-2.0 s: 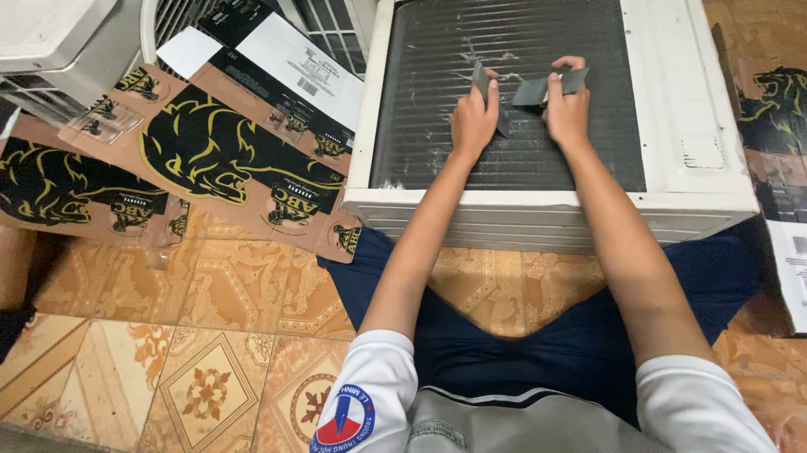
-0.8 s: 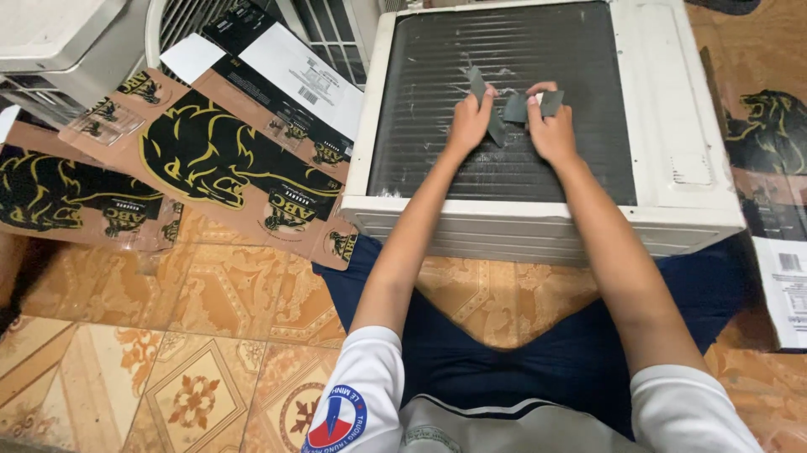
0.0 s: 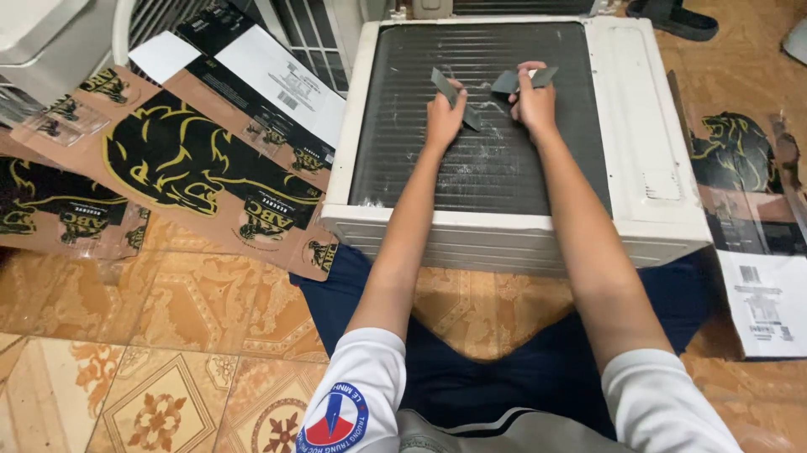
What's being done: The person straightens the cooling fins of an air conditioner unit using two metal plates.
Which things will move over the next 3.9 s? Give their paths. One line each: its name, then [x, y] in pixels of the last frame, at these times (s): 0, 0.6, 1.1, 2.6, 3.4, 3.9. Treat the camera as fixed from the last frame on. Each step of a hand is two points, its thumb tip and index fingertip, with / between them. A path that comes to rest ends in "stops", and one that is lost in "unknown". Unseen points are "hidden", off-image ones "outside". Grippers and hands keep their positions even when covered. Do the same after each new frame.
gray metal plate: [451, 96] [456, 97] [449, 95] [457, 101] [461, 107] [461, 109]
gray metal plate with white stripe: [523, 81] [516, 93] [507, 102] stops
left hand: [462, 94]/[460, 86] [476, 111]/[472, 104] [466, 101]/[453, 124] [477, 111]/[452, 129] [487, 104]/[455, 114] [483, 104]/[456, 113]
right hand: [526, 73]/[521, 68] [505, 94]/[512, 86] [500, 99]/[498, 89] [495, 104]/[491, 93] [496, 110]/[495, 96] [492, 105]/[503, 102]

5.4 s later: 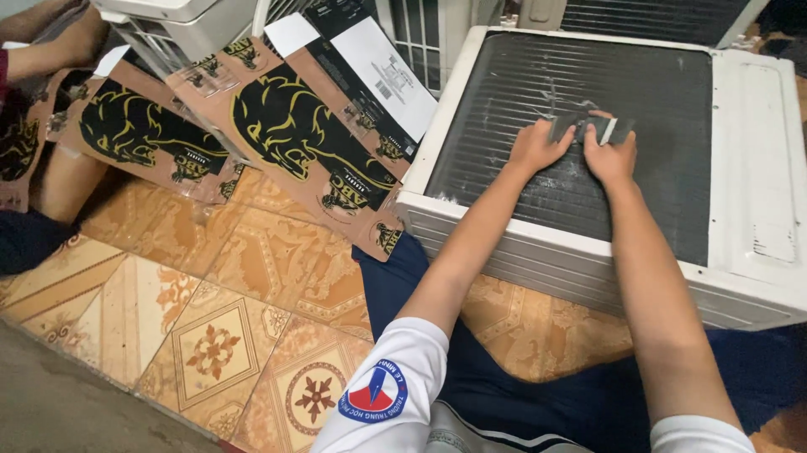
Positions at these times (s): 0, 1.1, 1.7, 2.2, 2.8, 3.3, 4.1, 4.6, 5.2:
right hand: [592, 130]/[591, 114] [596, 127]/[596, 111] [594, 130]/[597, 121] [594, 134]/[593, 119] [588, 137]/[585, 121] [590, 137]/[589, 121] [593, 134]/[589, 122] [592, 133]/[589, 125] [581, 126]/[589, 145]

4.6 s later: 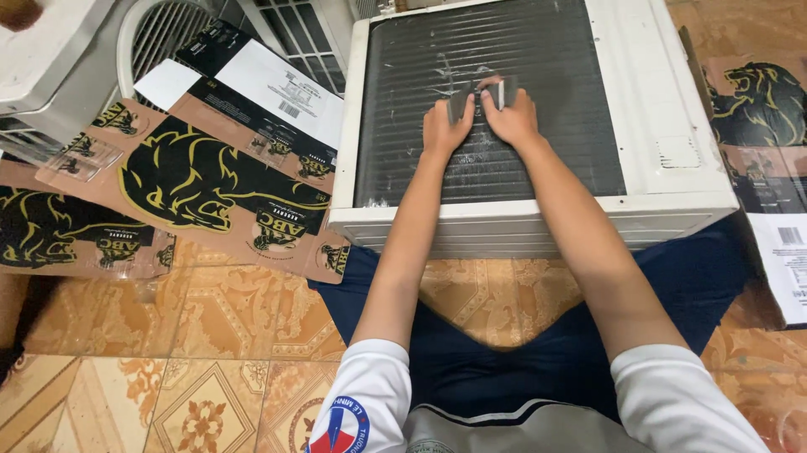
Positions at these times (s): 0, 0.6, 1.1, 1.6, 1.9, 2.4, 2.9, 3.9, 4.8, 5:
right hand: [487, 96]/[482, 89] [476, 92]/[491, 107] [485, 92]/[481, 91] [482, 90]/[488, 101] [480, 89]/[486, 103] [481, 90]/[475, 88] [482, 92]/[486, 99] [483, 95]/[482, 93] stops

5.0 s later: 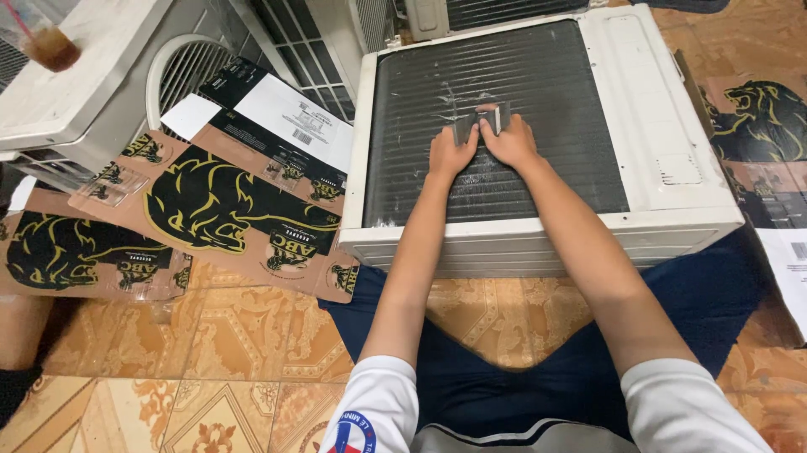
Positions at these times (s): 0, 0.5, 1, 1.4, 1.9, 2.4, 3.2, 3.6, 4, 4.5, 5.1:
right hand: [482, 120]/[480, 115] [483, 124]/[478, 114] [485, 123]/[484, 115] [482, 119]/[493, 128] [481, 119]/[494, 130] [483, 118]/[482, 118] [477, 117]/[486, 113] [476, 117]/[489, 120] [470, 119]/[492, 122] [479, 113]/[488, 113] [476, 117]/[481, 119]

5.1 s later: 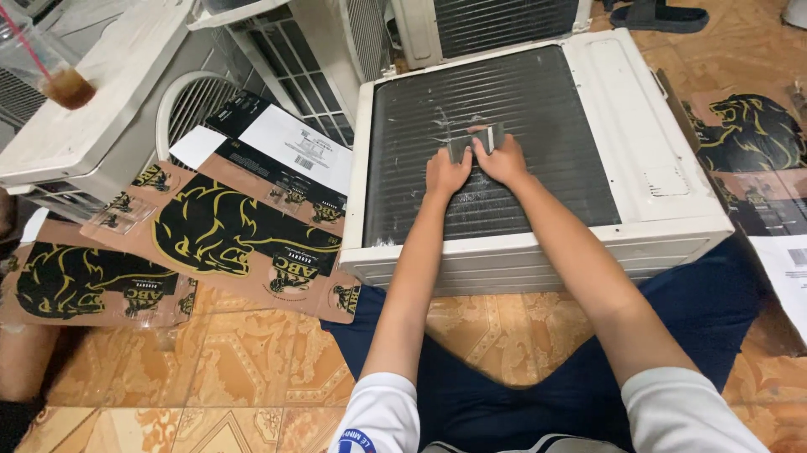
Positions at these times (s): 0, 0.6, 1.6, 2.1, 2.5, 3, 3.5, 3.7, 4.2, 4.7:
right hand: [471, 138]/[476, 139] [476, 139]/[482, 143] [474, 140]/[471, 132] [469, 145]/[468, 133] [467, 146]/[464, 133] [468, 147]/[464, 133] [464, 147]/[460, 133] [469, 142]/[469, 125] [475, 141]/[470, 132] [473, 143]/[468, 134]

